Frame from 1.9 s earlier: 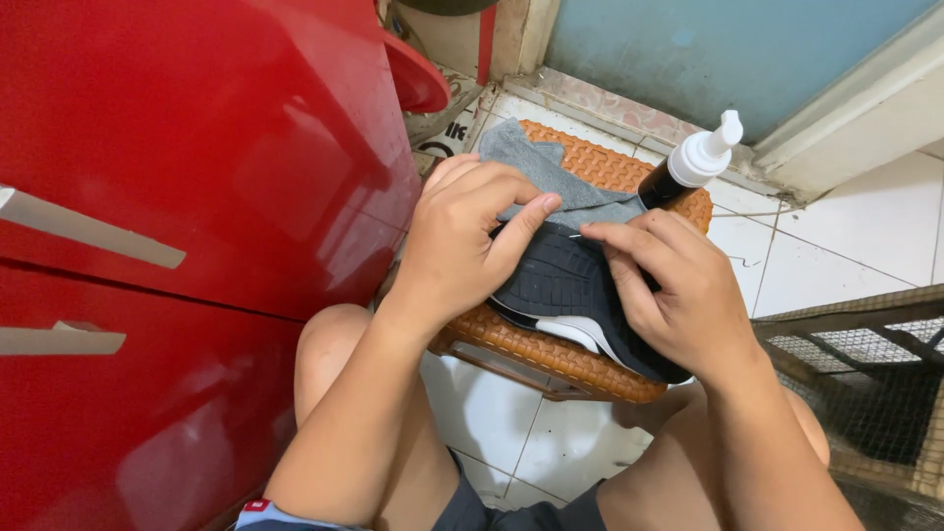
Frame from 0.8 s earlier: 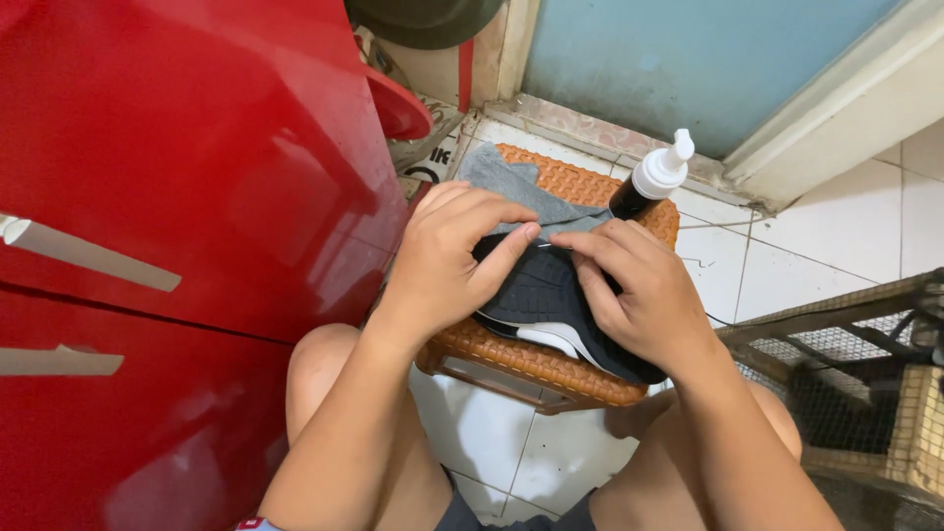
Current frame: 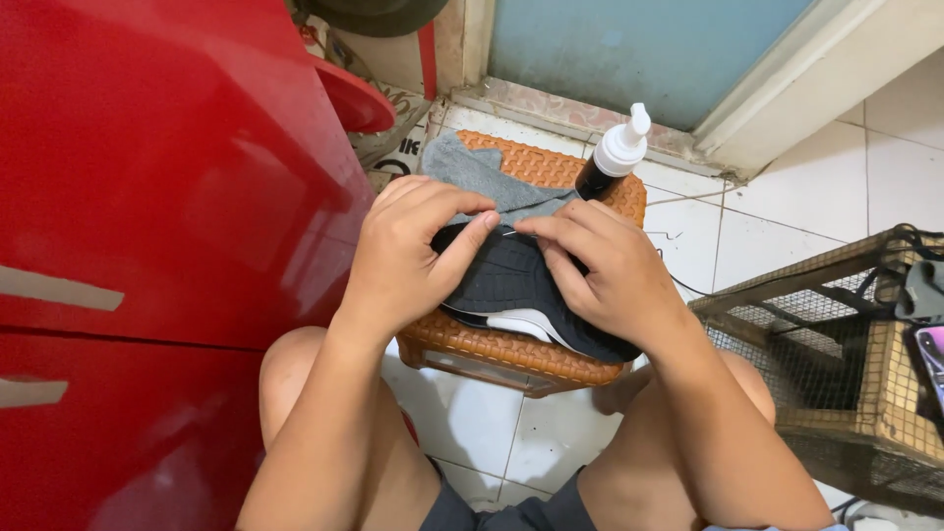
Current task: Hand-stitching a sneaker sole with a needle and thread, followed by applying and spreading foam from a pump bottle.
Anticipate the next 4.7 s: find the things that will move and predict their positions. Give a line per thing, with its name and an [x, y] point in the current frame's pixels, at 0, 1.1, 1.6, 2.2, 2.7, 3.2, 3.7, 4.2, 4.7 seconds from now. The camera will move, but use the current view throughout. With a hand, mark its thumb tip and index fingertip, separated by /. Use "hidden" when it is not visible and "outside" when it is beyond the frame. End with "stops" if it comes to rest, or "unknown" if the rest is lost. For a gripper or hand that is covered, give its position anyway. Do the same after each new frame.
thin metal needle tool: [512, 233] [513, 234] [513, 250] [516, 249] [510, 252] [516, 250] [528, 251] [513, 246] [510, 243]
left hand: [489, 214]/[494, 209] [490, 217]/[496, 211] [490, 219]/[495, 213] [489, 220]/[494, 214] [489, 219]/[494, 214] [504, 252]/[504, 245] [497, 244]/[494, 246] [453, 187]/[470, 177] [458, 187]/[468, 193]
right hand: [544, 234]/[518, 228] [544, 236]/[516, 228] [539, 245]/[526, 247] [539, 244]/[525, 243] [534, 248]/[521, 250] [539, 243]/[525, 245] [547, 243]/[535, 243] [531, 240]/[520, 238] [537, 238]/[519, 238]

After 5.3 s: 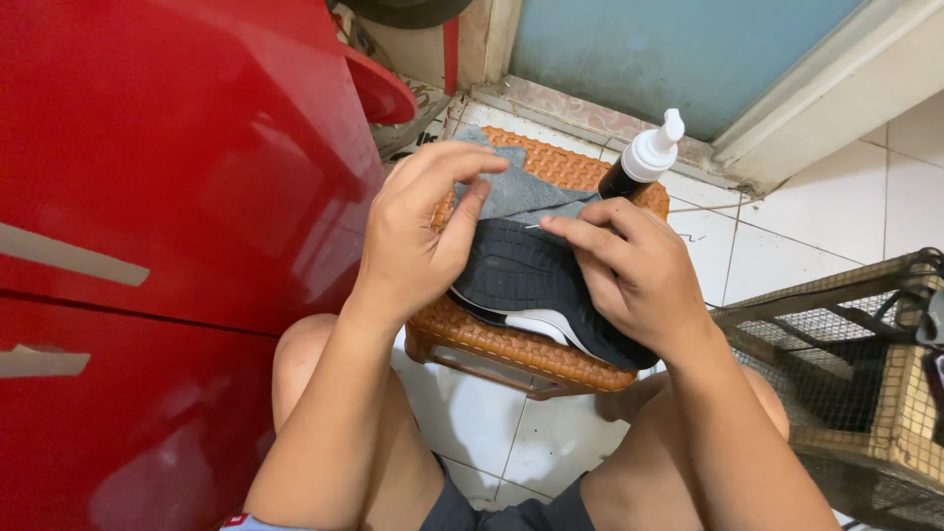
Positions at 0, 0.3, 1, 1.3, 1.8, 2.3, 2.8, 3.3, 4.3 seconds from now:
thin metal needle tool: [537, 226] [533, 241] [527, 259] stops
left hand: [486, 180]/[509, 162] [468, 176]/[496, 157] [488, 205]/[508, 206] stops
right hand: [577, 231]/[546, 222] [572, 238]/[542, 236] [563, 255]/[544, 258] [566, 254]/[546, 259] [566, 252]/[543, 259] [567, 251]/[546, 256] [566, 252]/[548, 257] [563, 251]/[546, 253] [558, 249]/[542, 257]

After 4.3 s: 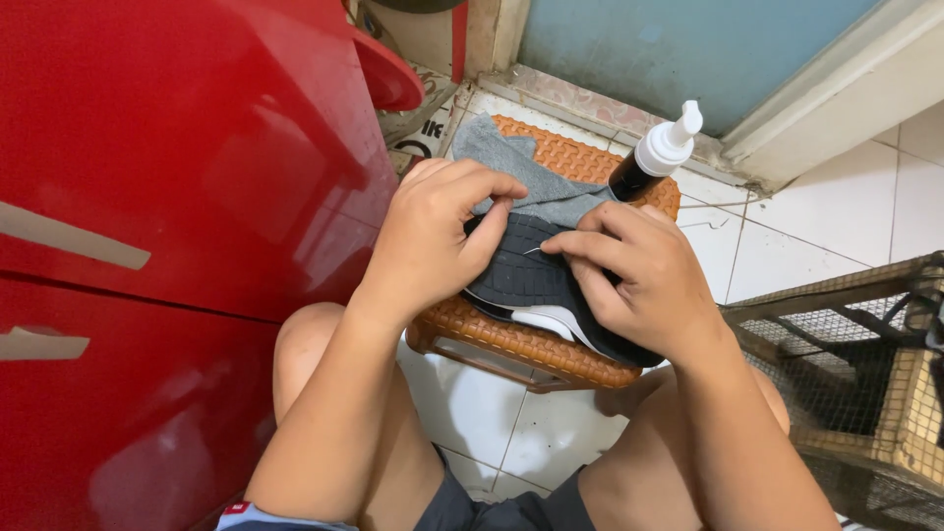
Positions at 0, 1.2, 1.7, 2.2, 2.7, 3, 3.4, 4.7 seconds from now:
right hand: [571, 243]/[554, 251] [568, 241]/[547, 248] [572, 242]/[554, 251] [569, 238]/[552, 245] [575, 244]/[554, 254] [573, 244]/[552, 255] [573, 244]/[552, 255] [590, 237]/[555, 253]

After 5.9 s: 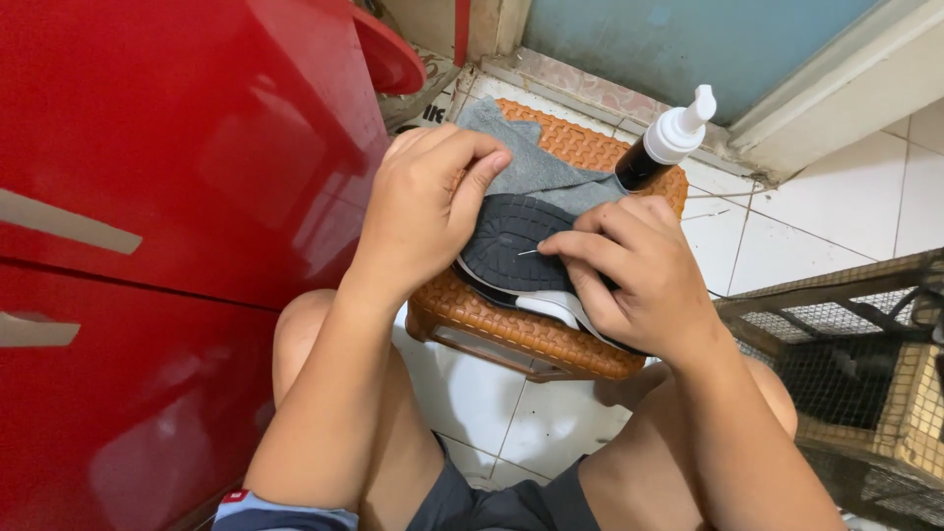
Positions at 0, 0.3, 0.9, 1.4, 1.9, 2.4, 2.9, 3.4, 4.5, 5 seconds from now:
thin metal needle tool: [531, 252] [529, 255] [531, 260] [530, 257] [530, 258] [529, 256] [529, 255] [527, 260] [527, 258] [568, 223]
left hand: [499, 157]/[498, 171] [511, 171]/[513, 161] [514, 172]/[515, 168] [516, 174]/[514, 169] [514, 174]/[515, 171] [515, 174]/[516, 171] [516, 174]/[513, 171] [516, 175]/[515, 170] [517, 176]/[516, 171] [558, 222]/[552, 224]
right hand: [578, 246]/[546, 251] [577, 250]/[544, 253] [574, 258]/[543, 259] [572, 254]/[544, 256] [574, 256]/[542, 258] [572, 252]/[543, 256] [571, 252]/[542, 255] [568, 254]/[538, 261] [567, 253]/[539, 259] [591, 225]/[575, 219]

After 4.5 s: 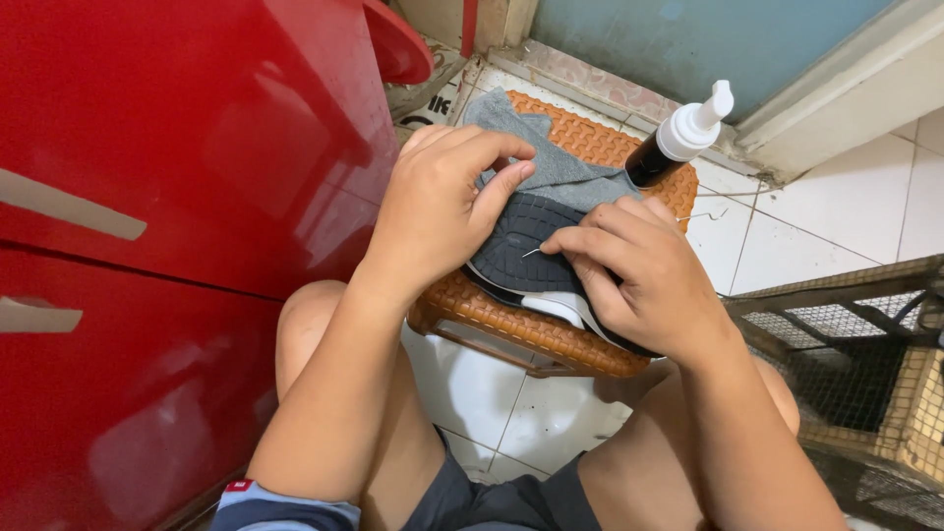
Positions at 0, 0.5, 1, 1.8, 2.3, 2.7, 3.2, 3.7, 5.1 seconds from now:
thin metal needle tool: [535, 251] [578, 215] [620, 179] [593, 206] [570, 230] [563, 247] [547, 278] [529, 273] [527, 268]
left hand: [528, 166]/[526, 162] [570, 213]/[563, 216] [535, 165]/[555, 146] [550, 169]/[525, 178] [535, 161]/[544, 136] [536, 161]/[543, 141] [536, 160]/[543, 145] [537, 160]/[543, 151] [536, 166]/[544, 155]
right hand: [576, 246]/[548, 251] [601, 218]/[586, 212] [643, 195]/[634, 187] [616, 207]/[607, 210] [582, 231]/[588, 230] [575, 240]/[585, 246] [553, 274]/[561, 274] [538, 269]/[546, 265] [539, 263]/[548, 262]

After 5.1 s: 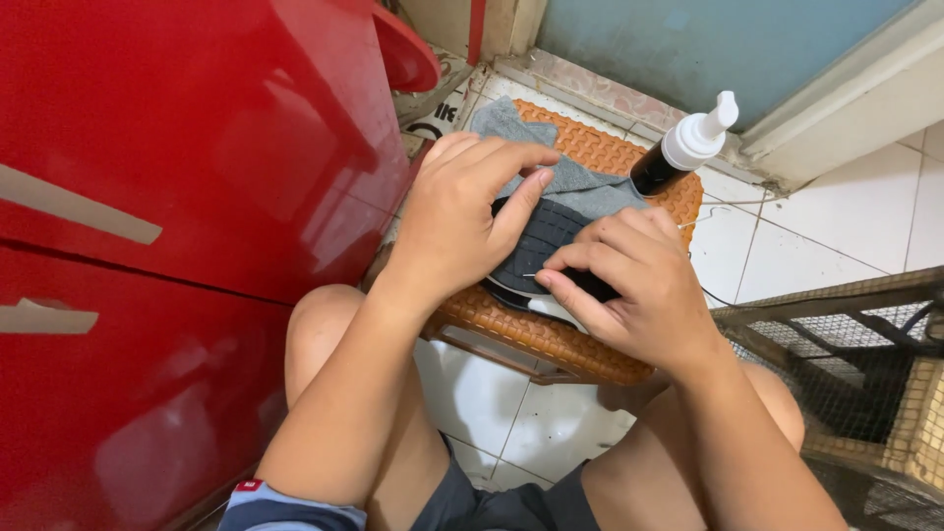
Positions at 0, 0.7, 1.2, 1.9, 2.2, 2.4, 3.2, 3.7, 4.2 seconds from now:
thin metal needle tool: [533, 276] [532, 272] [534, 270] [591, 225] [601, 217] [608, 213] [536, 276] stops
left hand: [542, 176]/[550, 165] [546, 175]/[554, 168] [544, 172]/[554, 165] [581, 225]/[579, 219] [575, 213]/[563, 216] [551, 187]/[564, 178] [536, 172]/[546, 162] stops
right hand: [544, 271]/[553, 270] [543, 272]/[555, 266] [542, 271]/[555, 264] [598, 225]/[603, 221] [612, 218]/[615, 216] [621, 215]/[624, 216] [544, 271]/[563, 270] [540, 274]/[551, 272] [540, 274]/[552, 271]

